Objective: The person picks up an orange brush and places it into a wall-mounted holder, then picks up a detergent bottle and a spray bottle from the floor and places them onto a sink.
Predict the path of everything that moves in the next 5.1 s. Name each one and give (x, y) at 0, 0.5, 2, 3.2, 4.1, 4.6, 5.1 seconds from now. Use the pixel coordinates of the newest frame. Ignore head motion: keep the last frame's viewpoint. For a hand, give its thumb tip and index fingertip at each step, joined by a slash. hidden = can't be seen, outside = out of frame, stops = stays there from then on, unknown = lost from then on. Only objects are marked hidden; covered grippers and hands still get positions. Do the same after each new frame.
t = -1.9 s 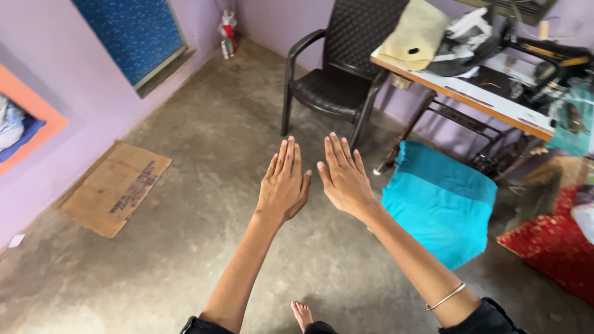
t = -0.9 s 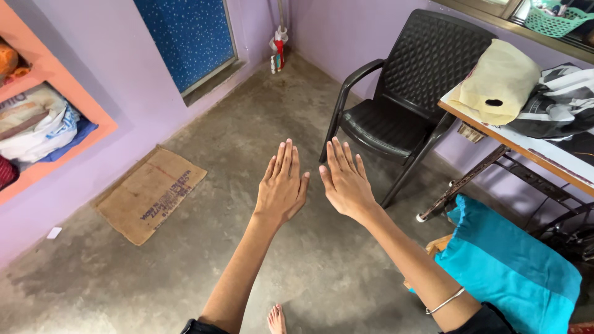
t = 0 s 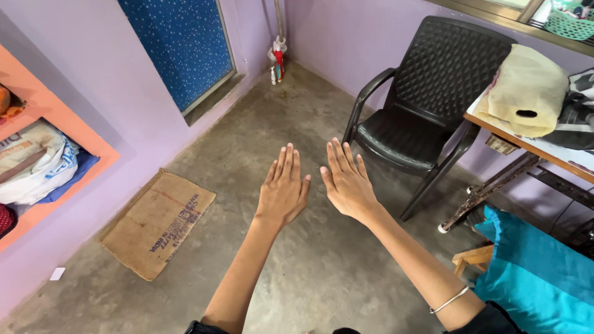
left hand: (307, 177)/(293, 151) (297, 149)/(285, 125) (261, 46)/(253, 30) (251, 3)/outside outside outside outside
right hand: (324, 170)/(331, 144) (312, 143)/(319, 119) (274, 45)/(280, 31) outside outside outside outside

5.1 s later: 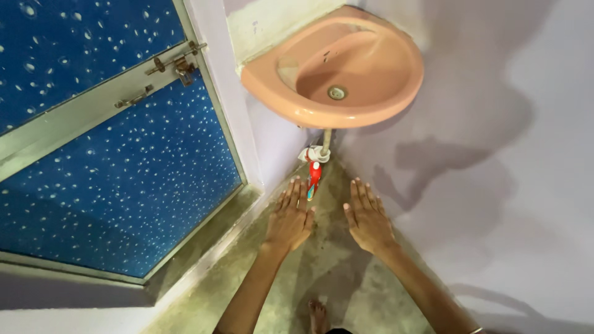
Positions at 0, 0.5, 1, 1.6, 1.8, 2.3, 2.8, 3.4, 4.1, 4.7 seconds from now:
left hand: (312, 208)/(301, 182) (308, 182)/(296, 160) (294, 178)/(285, 159) (295, 171)/(287, 156) (297, 173)/(290, 159) (295, 191)/(290, 179) (299, 202)/(295, 190) (302, 205)/(299, 194) (308, 185)/(305, 177) (308, 180)/(310, 168)
right hand: (346, 207)/(355, 182) (342, 183)/(348, 161) (330, 178)/(336, 159) (323, 173)/(326, 156) (321, 173)/(324, 157) (315, 190)/(318, 177) (314, 202)/(316, 191) (311, 204)/(315, 194) (311, 184)/(322, 176) (311, 177)/(320, 171)

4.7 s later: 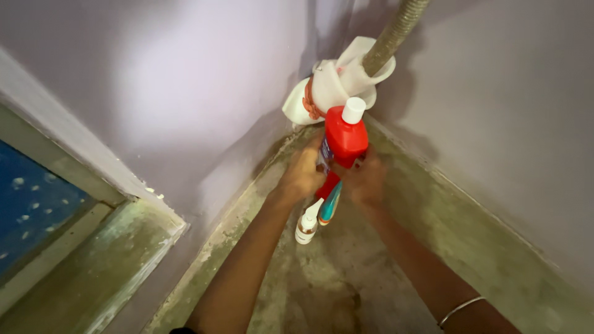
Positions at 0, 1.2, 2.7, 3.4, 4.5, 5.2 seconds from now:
red detergent bottle with white cap: (343, 145) (346, 147) (364, 151) (403, 173) (419, 234) (399, 254)
left hand: (321, 171)/(326, 131) (354, 158)/(334, 103) (387, 156)/(351, 121) (437, 181)/(397, 133) (413, 256)/(408, 192) (396, 284)/(390, 227)
right hand: (330, 163)/(354, 143) (346, 165)/(359, 139) (359, 171)/(371, 150) (408, 193)/(412, 170) (434, 263)/(440, 228) (417, 282)/(418, 242)

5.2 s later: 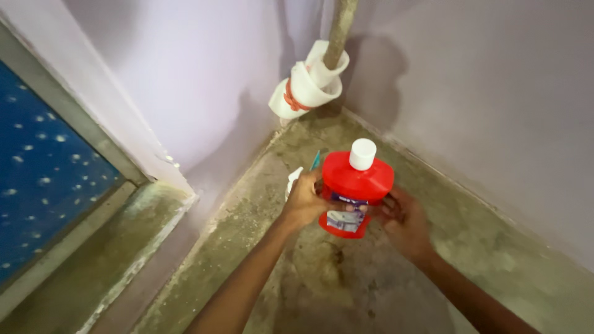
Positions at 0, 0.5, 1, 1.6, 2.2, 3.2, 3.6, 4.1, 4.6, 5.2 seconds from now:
red detergent bottle with white cap: (354, 192) (346, 193) (342, 185) (319, 153) outside hidden hidden hidden hidden hidden
left hand: (351, 211)/(347, 173) (333, 209)/(333, 174) (325, 200)/(325, 168) (290, 170)/(288, 140) outside unknown
right hand: (369, 212)/(368, 182) (362, 210)/(361, 181) (363, 199)/(362, 169) (350, 169)/(347, 134) (332, 63)/outside unknown

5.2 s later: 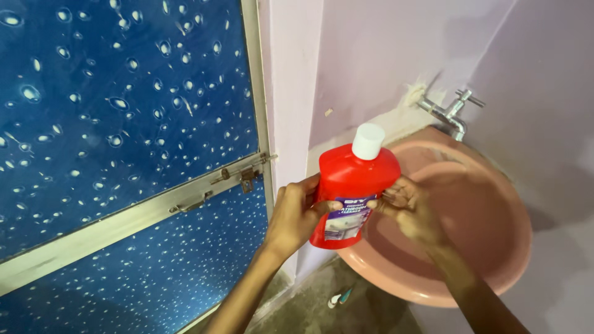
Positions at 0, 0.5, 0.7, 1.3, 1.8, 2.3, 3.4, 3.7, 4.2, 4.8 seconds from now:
red detergent bottle with white cap: (351, 193) (358, 163) (356, 161) (350, 150) stops
left hand: (339, 205)/(335, 177) (350, 173)/(345, 152) (349, 167)/(343, 150) (344, 154)/(337, 138) (344, 152)/(332, 135) (343, 153)/(331, 132) (330, 198)/(312, 168) (330, 203)/(313, 172) (330, 208)/(311, 178) (310, 216)/(289, 188)
right hand: (371, 205)/(369, 179) (377, 171)/(373, 148) (373, 165)/(369, 143) (366, 153)/(361, 133) (362, 152)/(358, 133) (364, 151)/(362, 127) (367, 184)/(377, 154) (358, 190)/(367, 159) (350, 199)/(359, 168) (331, 205)/(341, 173)

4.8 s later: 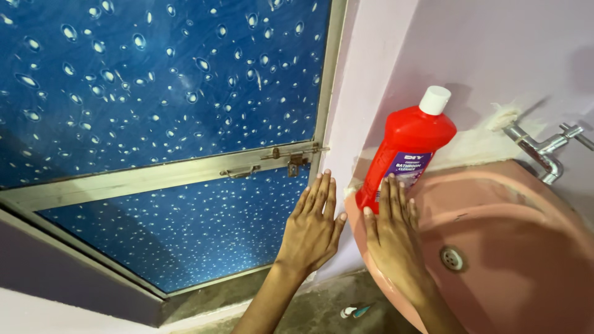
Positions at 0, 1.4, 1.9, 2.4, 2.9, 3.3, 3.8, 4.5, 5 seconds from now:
left hand: (343, 214)/(329, 180) (294, 189)/(283, 161) (285, 189)/(274, 165) (275, 183)/(264, 160) (274, 184)/(265, 162) (268, 182)/(261, 162) (255, 185)/(248, 168) (283, 181)/(280, 168) (291, 166)/(290, 163)
right hand: (369, 210)/(388, 180) (302, 185)/(320, 157) (291, 184)/(308, 160) (283, 180)/(301, 157) (284, 175)/(299, 157) (287, 170)/(299, 155) (287, 170)/(302, 156) (298, 165)/(308, 159) (304, 164)/(309, 159)

